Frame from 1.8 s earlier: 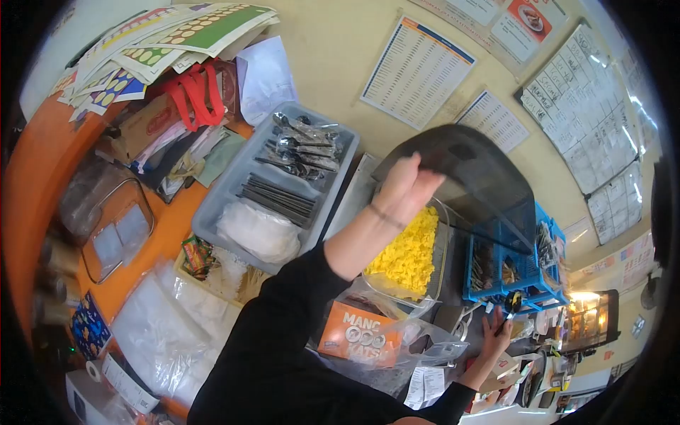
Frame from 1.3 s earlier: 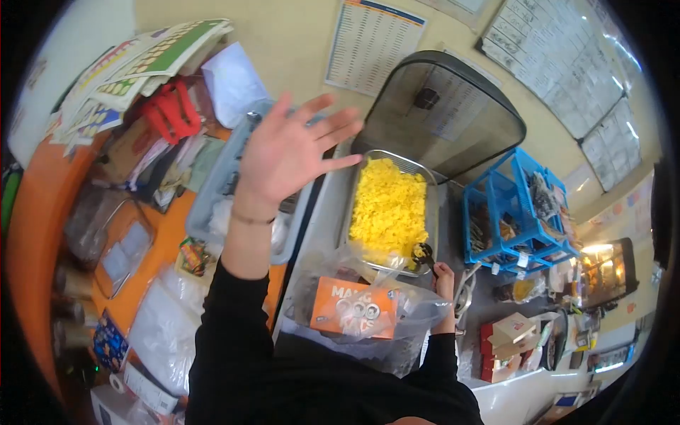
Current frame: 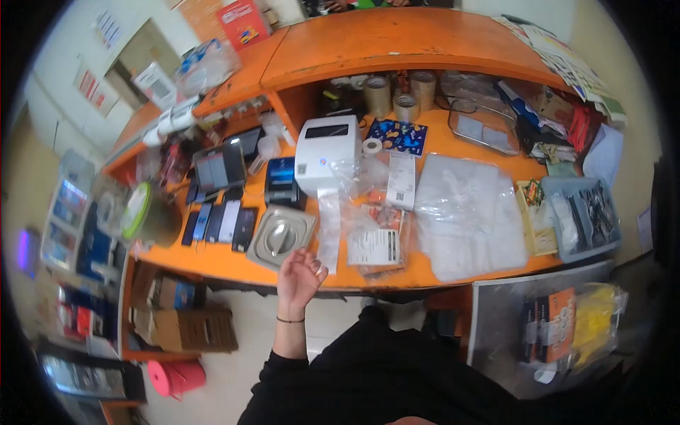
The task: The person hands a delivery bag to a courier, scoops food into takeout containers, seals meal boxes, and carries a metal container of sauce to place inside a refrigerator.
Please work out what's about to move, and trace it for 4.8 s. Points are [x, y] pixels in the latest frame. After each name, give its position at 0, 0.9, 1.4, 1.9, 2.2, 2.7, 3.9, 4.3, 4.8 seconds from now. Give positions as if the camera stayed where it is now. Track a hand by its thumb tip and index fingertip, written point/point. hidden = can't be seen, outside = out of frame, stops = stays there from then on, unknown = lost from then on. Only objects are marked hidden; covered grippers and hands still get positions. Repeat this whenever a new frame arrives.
bagged order with receipt: [377, 240] [377, 240] [372, 233] [401, 240] [404, 239] [389, 252] [397, 244] [453, 85] [375, 7]
left hand: [294, 253]/[303, 253] [300, 199]/[308, 200] [336, 229]/[344, 222] [362, 252]/[367, 243] [357, 252]/[363, 245] [341, 239]/[344, 233] [345, 233]/[345, 223] [340, 239]/[341, 236] [333, 236]/[333, 233]

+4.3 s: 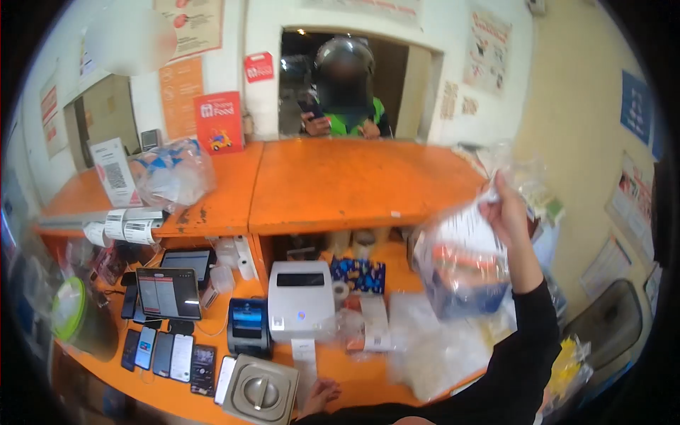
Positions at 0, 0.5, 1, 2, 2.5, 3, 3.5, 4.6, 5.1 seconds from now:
bagged order with receipt: [465, 260] [365, 146] [505, 202] hidden hidden hidden hidden hidden hidden
left hand: [331, 389]/[330, 386] [319, 386]/[318, 382] [382, 397]/[382, 395] [555, 395]/[552, 397] [556, 390]/[548, 395] [555, 389]/[546, 396] [554, 420]/[548, 424] unknown
right hand: [501, 172]/[487, 186] [384, 113]/[387, 117] [514, 265]/[516, 248] [562, 399]/[563, 397] [560, 397]/[558, 399] [567, 396]/[564, 398] unknown

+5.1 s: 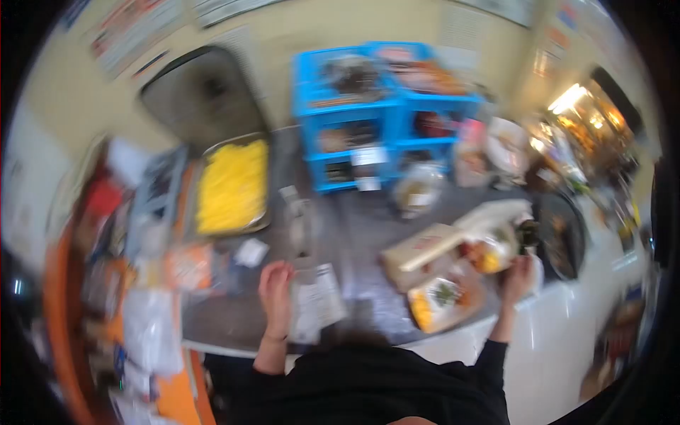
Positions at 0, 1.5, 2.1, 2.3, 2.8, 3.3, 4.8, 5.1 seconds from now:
small black scoop: [527, 236] [229, 198] [386, 193] [473, 221] [448, 251] [451, 253] [220, 205] [217, 216]
left hand: [284, 273]/[284, 264] [226, 232]/[225, 226] [411, 315]/[419, 283] [439, 300]/[438, 285] [441, 304]/[420, 249] unknown
right hand: [517, 258]/[521, 250] [244, 192]/[245, 195] [420, 200]/[417, 199] [498, 229]/[492, 233] [462, 261]/[458, 257] [466, 275]/[459, 260] [234, 208]/[233, 205] [231, 219]/[229, 216]

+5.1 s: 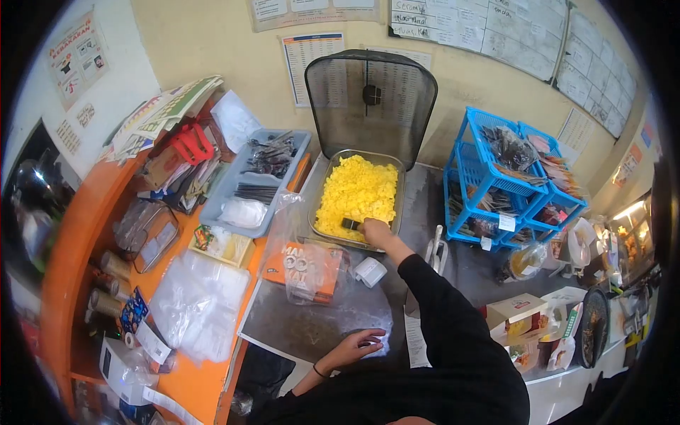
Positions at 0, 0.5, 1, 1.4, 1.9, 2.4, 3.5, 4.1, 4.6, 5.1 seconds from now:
black mesh food cover: [371, 104] [371, 104] [371, 104] [371, 104] [371, 104] [371, 104] [359, 185] [371, 199] stops
small black scoop: [352, 224] [382, 214] [574, 319] [559, 334] [539, 293] [378, 221] [382, 228] stops
white paper roll: [370, 272] [370, 272] [370, 272] [370, 272] [370, 272] [370, 272] [371, 298] [371, 298] [390, 286] [391, 285]
left hand: [379, 346]/[384, 334] [385, 350]/[390, 336] [462, 362]/[466, 351] [480, 369]/[484, 357] [411, 327]/[411, 313] [338, 137]/[340, 112] [319, 213]/[339, 208] [332, 239]/[348, 242] [298, 255]/[309, 231] [255, 209]/[250, 198]
right hand: [362, 233]/[359, 229] [396, 219]/[392, 222] [576, 331]/[574, 328] [558, 347]/[559, 343] [554, 313]/[552, 315] [382, 233]/[394, 229] [380, 313]/[392, 299] [379, 311]/[389, 298] [385, 293]/[409, 289] [447, 354]/[462, 344]

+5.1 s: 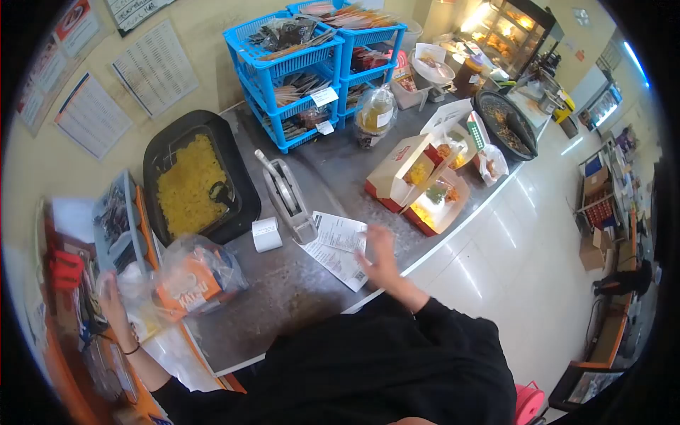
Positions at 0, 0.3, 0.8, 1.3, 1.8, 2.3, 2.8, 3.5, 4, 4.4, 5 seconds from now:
printed order receipt: [340, 233] [340, 233] [340, 233] [336, 248] [334, 249] [337, 253] [325, 252] [333, 254] stops
left hand: [113, 281]/[107, 275] [193, 261]/[153, 245] [261, 267]/[237, 257] [341, 279]/[316, 263] [345, 273]/[327, 258] [349, 273]/[319, 257] [349, 273]/[323, 256] [332, 282]/[320, 271] [319, 289]/[311, 281] [318, 291]/[310, 283] [398, 168]/[411, 158]
right hand: [358, 254]/[363, 235] [423, 225]/[433, 208] [420, 225]/[419, 221] [358, 249]/[351, 232] [364, 263]/[361, 244] [363, 269]/[366, 262] [351, 277]/[358, 270] [313, 118]/[300, 108] [310, 117]/[304, 114] [322, 121]/[317, 119] [451, 151]/[443, 147]

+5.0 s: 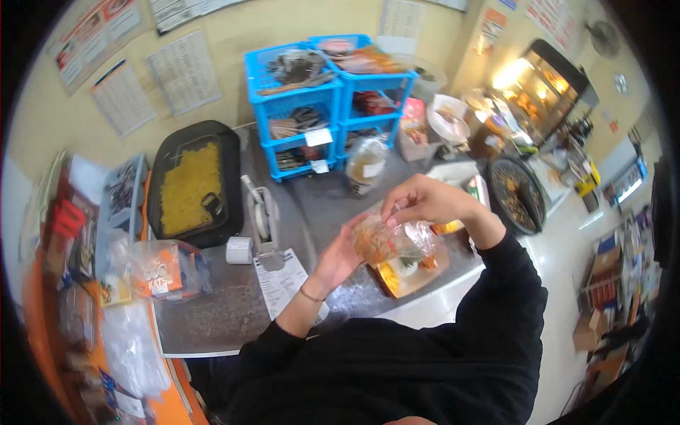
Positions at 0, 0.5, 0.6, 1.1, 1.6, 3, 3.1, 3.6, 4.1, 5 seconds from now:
cream and red meal box: [376, 230] [376, 230] [376, 230] [376, 230] [376, 230] [376, 230] [376, 230] [382, 225] [381, 218] [383, 224]
clear packet of chili sauce: [382, 240] [390, 306] [389, 310] [414, 272] [415, 280] stops
clear packet of chili sauce: [374, 242] [394, 307] [394, 311] [371, 280] [440, 248] hidden hidden hidden hidden hidden
clear packet of chili sauce: hidden hidden hidden hidden hidden hidden hidden [346, 173] [390, 215] [393, 224]
left hand: [345, 228]/[369, 219] [386, 291]/[401, 292] [387, 298]/[398, 301] [356, 276]/[366, 272] [379, 283]/[385, 275] [277, 288]/[279, 282] [275, 288]/[278, 281] [355, 251]/[357, 247] [382, 251]/[358, 199] [360, 284]/[357, 272]
right hand: [392, 223]/[387, 217] [417, 307]/[425, 302] [416, 303]/[422, 301] [416, 276]/[413, 267] [452, 240]/[451, 242] [313, 155]/[311, 149] [313, 157]/[312, 153] [354, 152]/[354, 157] [394, 198]/[394, 195] [455, 256]/[457, 260]

